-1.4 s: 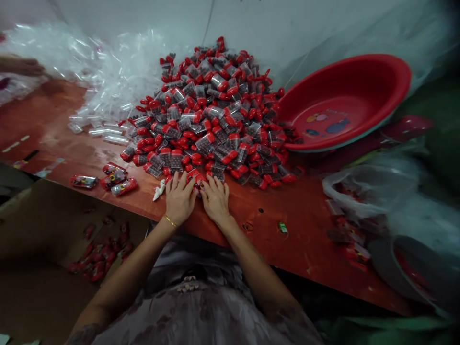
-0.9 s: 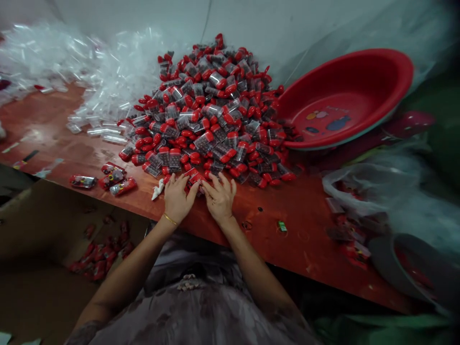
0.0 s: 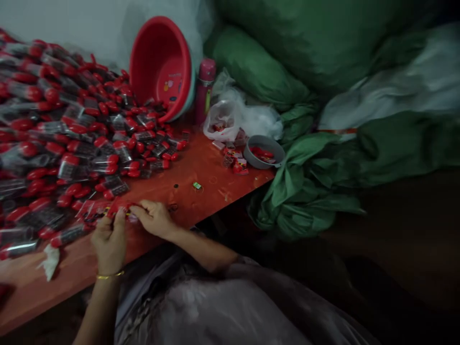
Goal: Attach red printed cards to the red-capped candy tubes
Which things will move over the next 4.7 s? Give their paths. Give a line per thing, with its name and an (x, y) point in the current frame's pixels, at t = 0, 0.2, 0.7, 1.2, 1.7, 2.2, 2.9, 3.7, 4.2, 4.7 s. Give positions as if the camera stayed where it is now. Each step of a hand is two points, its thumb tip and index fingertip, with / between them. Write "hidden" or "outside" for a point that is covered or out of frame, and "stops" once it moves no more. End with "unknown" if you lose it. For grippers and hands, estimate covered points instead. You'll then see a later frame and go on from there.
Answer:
red printed card sleeve: (121, 211) (129, 210) (118, 215) (121, 219) (129, 221) (130, 221) (134, 224) (135, 227) (137, 226) (123, 218)
red-capped candy tube: hidden hidden hidden (151, 182) (172, 195) (158, 216) (156, 233) (157, 241) (157, 233) (140, 224)
left hand: (123, 211)/(124, 219) (129, 209)/(132, 211) (107, 215)/(108, 225) (111, 221)/(112, 229) (120, 221)/(123, 227) (120, 221)/(127, 224) (119, 223)/(130, 227) (118, 223)/(129, 231) (122, 223)/(133, 227) (128, 222)/(132, 220)
right hand: (129, 208)/(135, 218) (136, 206)/(140, 218) (123, 181)/(128, 180) (154, 186)/(154, 180) (165, 198)/(173, 186) (163, 221)/(152, 210) (161, 237)/(145, 226) (157, 248)/(142, 235) (156, 238)/(146, 225) (141, 229)/(132, 217)

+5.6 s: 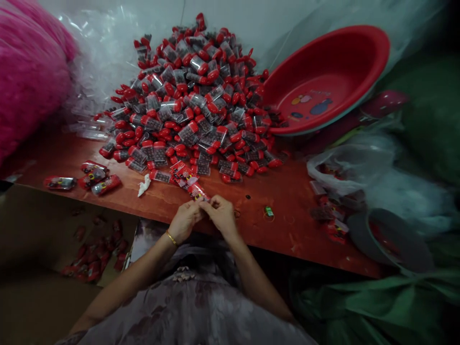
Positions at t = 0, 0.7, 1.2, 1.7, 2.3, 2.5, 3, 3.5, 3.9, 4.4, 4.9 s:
red printed card sleeve: (197, 192) (121, 183) stops
red-capped candy tube: (201, 196) (125, 183) stops
red printed card sleeve: hidden hidden hidden (190, 176) (198, 188) (201, 192) (202, 191) (208, 199) (208, 202) (210, 189) (210, 189)
red-capped candy tube: hidden (225, 198) (230, 193) (230, 193) (230, 193) (230, 193) (230, 198) (221, 221) (219, 216) (222, 205) (216, 201)
left hand: (207, 200)/(205, 207) (191, 180)/(190, 172) (184, 179)/(185, 170) (194, 181)/(193, 175) (205, 191)/(204, 193) (204, 192)/(200, 194) (202, 189)/(198, 194) (207, 194)/(205, 201) (212, 200)/(209, 197) (218, 202)/(217, 201) (212, 197)/(214, 200)
right hand: (201, 202)/(209, 211) (232, 203)/(223, 194) (190, 182)/(188, 172) (200, 186)/(197, 176) (208, 194)/(205, 204) (218, 192)/(216, 196) (227, 205)/(227, 201) (226, 218)/(222, 227) (224, 214)/(219, 220) (222, 209)/(217, 210) (221, 204)/(216, 209)

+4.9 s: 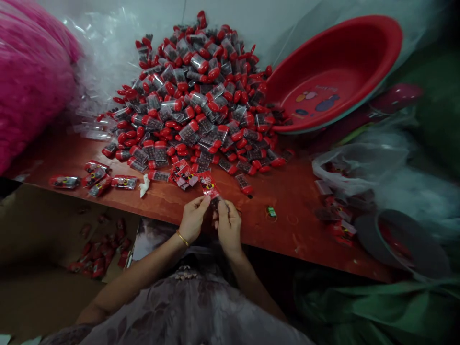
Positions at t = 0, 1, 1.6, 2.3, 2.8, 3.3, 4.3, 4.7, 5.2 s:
red printed card sleeve: (209, 188) (217, 186) (215, 181) (205, 178) (206, 180) (217, 191) (216, 193) (215, 192) (215, 187)
red-capped candy tube: (216, 200) (221, 204) (228, 201) (234, 200) (225, 204) (231, 196) stops
right hand: (221, 203)/(216, 208) (227, 206)/(220, 211) (227, 208)/(225, 204) (240, 202)/(232, 206) (224, 205)/(224, 202) (224, 199)/(218, 205) (216, 204)/(215, 205) (219, 203)/(217, 200) (220, 199)/(217, 204)

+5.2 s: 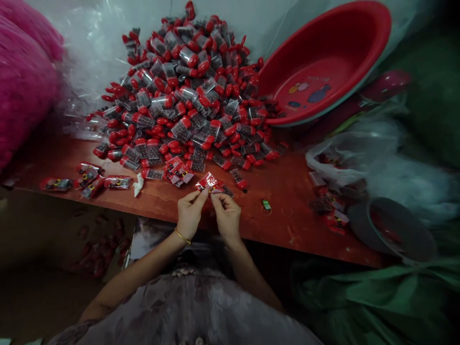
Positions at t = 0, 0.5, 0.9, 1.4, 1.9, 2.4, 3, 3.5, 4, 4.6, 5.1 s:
red printed card sleeve: (208, 183) (207, 188) (210, 192) (204, 191) (193, 185) (190, 186) (198, 197) (200, 187) (201, 185) (197, 182) (203, 221)
red-capped candy tube: (225, 190) (225, 190) (225, 190) (225, 190) (225, 190) (216, 193) (214, 210) (213, 203) (209, 203) (208, 203) (228, 187)
left hand: (208, 191)/(210, 195) (207, 189)/(211, 196) (207, 189)/(207, 200) (205, 192)/(202, 199) (189, 184)/(187, 192) (188, 184)/(186, 192) (195, 191)/(194, 201) (206, 197)/(205, 196) (204, 195)/(207, 199) (196, 189)/(199, 188) (194, 211)/(191, 219)
right hand: (213, 196)/(211, 200) (211, 202)/(214, 197) (215, 202)/(213, 203) (206, 204)/(202, 203) (222, 193)/(232, 185) (214, 196)/(217, 191) (211, 213)/(210, 215) (209, 206)/(207, 205) (206, 207)/(204, 206) (207, 207)/(206, 202) (212, 206)/(207, 192)

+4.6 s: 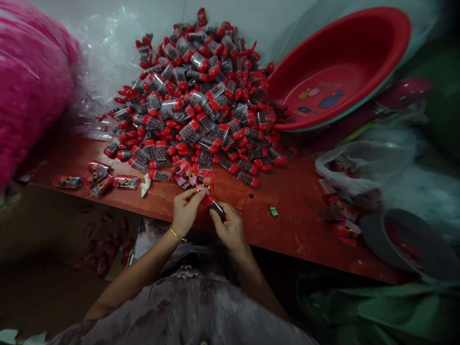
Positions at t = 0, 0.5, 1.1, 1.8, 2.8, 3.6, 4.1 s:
red printed card sleeve: (205, 185) (210, 224) (204, 204) (202, 202) (214, 197) (213, 195) (214, 200)
red-capped candy tube: (215, 206) (236, 191) (236, 191) (235, 198) (230, 202) (225, 215) (218, 217)
left hand: (204, 192)/(207, 191) (201, 213)/(198, 221) (208, 205)/(205, 207) (203, 194)/(204, 201) (218, 195)/(215, 199) (212, 193)/(207, 200) (211, 193)/(208, 199)
right hand: (214, 210)/(213, 205) (219, 210)/(214, 195) (213, 206)/(208, 211) (244, 199)/(237, 191) (218, 201)/(224, 198) (224, 215)/(219, 218) (219, 214)/(215, 222)

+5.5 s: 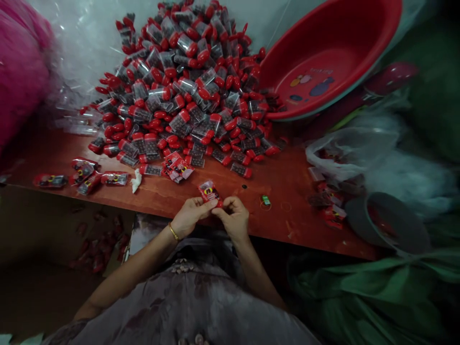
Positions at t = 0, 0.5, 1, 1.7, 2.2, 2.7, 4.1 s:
red printed card sleeve: (209, 193) (178, 217) hidden hidden hidden hidden hidden
red-capped candy tube: (213, 198) (180, 223) hidden hidden hidden hidden hidden
red-capped candy tube: (241, 171) (241, 171) (210, 184) hidden hidden (212, 186) (229, 182)
red printed card sleeve: hidden hidden hidden (184, 170) (177, 172) (183, 184) (191, 186)
left hand: (220, 202)/(219, 205) (185, 227)/(185, 233) (115, 221)/(112, 209) (168, 174)/(163, 159) (176, 170)/(176, 168) (187, 183)/(186, 182) (190, 183)/(187, 189)
right hand: (212, 206)/(223, 207) (194, 201)/(193, 201) (207, 190)/(212, 178) (197, 191)/(196, 186) (200, 191)/(197, 185) (193, 185)/(189, 193) (228, 189)/(232, 181)

